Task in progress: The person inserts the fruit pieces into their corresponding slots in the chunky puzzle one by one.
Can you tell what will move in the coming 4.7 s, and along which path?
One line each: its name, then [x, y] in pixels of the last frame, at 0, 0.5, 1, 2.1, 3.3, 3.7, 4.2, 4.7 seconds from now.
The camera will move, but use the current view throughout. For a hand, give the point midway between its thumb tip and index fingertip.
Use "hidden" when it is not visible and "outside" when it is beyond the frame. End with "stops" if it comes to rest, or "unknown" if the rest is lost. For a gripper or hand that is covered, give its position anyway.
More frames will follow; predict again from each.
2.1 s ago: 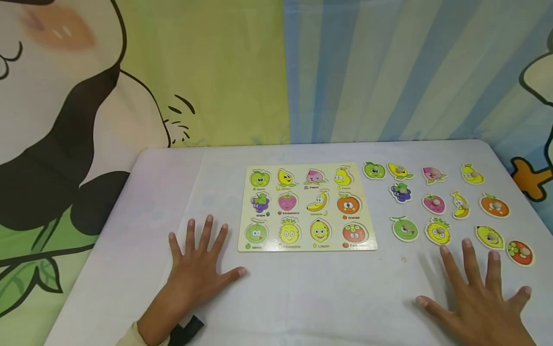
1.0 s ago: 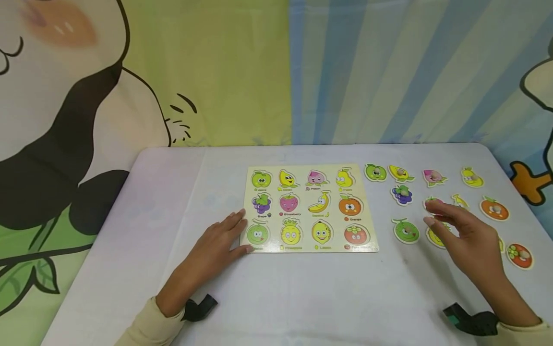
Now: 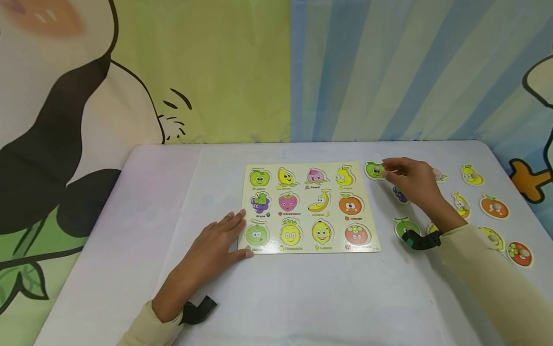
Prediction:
green apple puzzle piece: [375, 170] [374, 170] [373, 171] [347, 166] [265, 175] [258, 177] stops
right hand: [383, 167] [378, 168] [374, 167] [349, 163] [262, 174] [256, 177] stops

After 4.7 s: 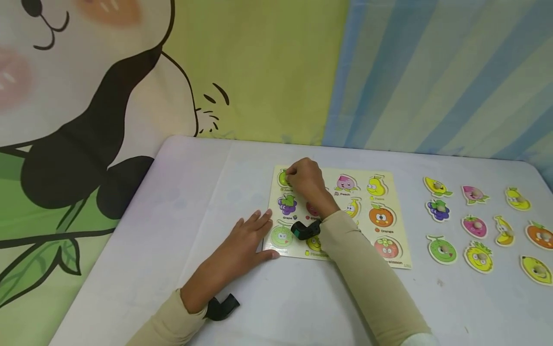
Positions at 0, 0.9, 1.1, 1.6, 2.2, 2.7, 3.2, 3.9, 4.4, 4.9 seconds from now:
right hand: [284, 175] [285, 174] [285, 174] [288, 171] [325, 164] [390, 154] [440, 166] [436, 180] [430, 181] [429, 185]

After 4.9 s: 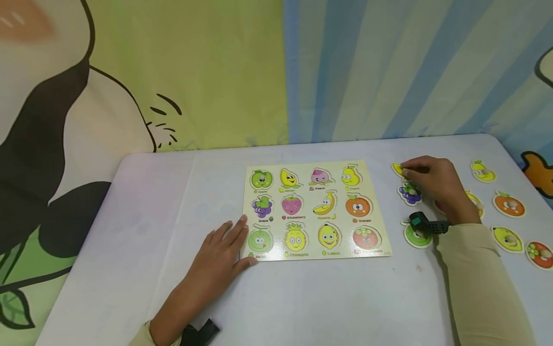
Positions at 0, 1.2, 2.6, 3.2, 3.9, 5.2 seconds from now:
yellow mango puzzle piece: [401, 170] [365, 164] [290, 174] [287, 176] stops
right hand: [401, 168] [366, 163] [288, 172] [283, 176] [282, 178] [287, 174]

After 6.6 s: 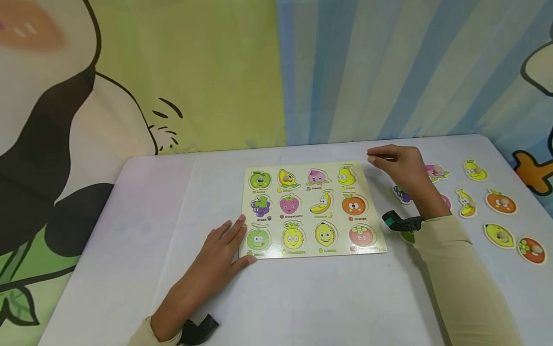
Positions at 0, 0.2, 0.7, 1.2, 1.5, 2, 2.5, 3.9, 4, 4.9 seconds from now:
pink peach puzzle piece: [435, 172] [435, 172] [435, 172] [435, 172] [435, 172] [433, 171] [433, 172] [361, 165] [353, 166] [316, 172]
right hand: [368, 155] [385, 157] [435, 162] [441, 166] [439, 167] [433, 168] [434, 169] [361, 162] [354, 163] [314, 172]

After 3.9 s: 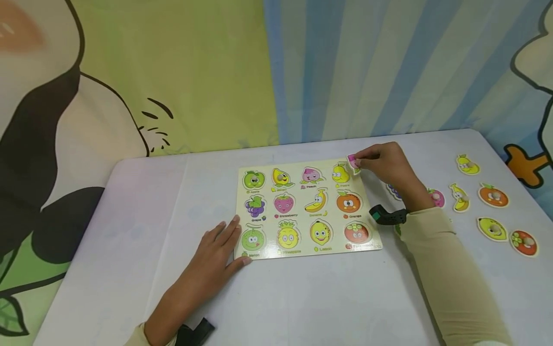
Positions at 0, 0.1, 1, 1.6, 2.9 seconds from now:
pink peach puzzle piece: [354, 162] [347, 163] [310, 171] stops
right hand: [355, 159] [348, 160] [308, 170] [306, 174] [331, 160]

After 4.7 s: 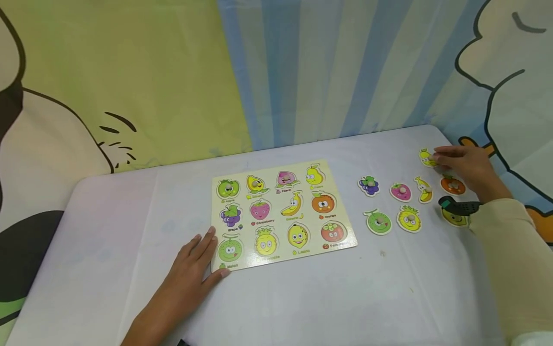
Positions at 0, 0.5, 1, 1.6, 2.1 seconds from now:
yellow pear puzzle piece: [429, 159] [428, 158] [425, 158] [392, 149] [386, 148]
right hand: [434, 154] [429, 156] [426, 157] [393, 147] [387, 146]

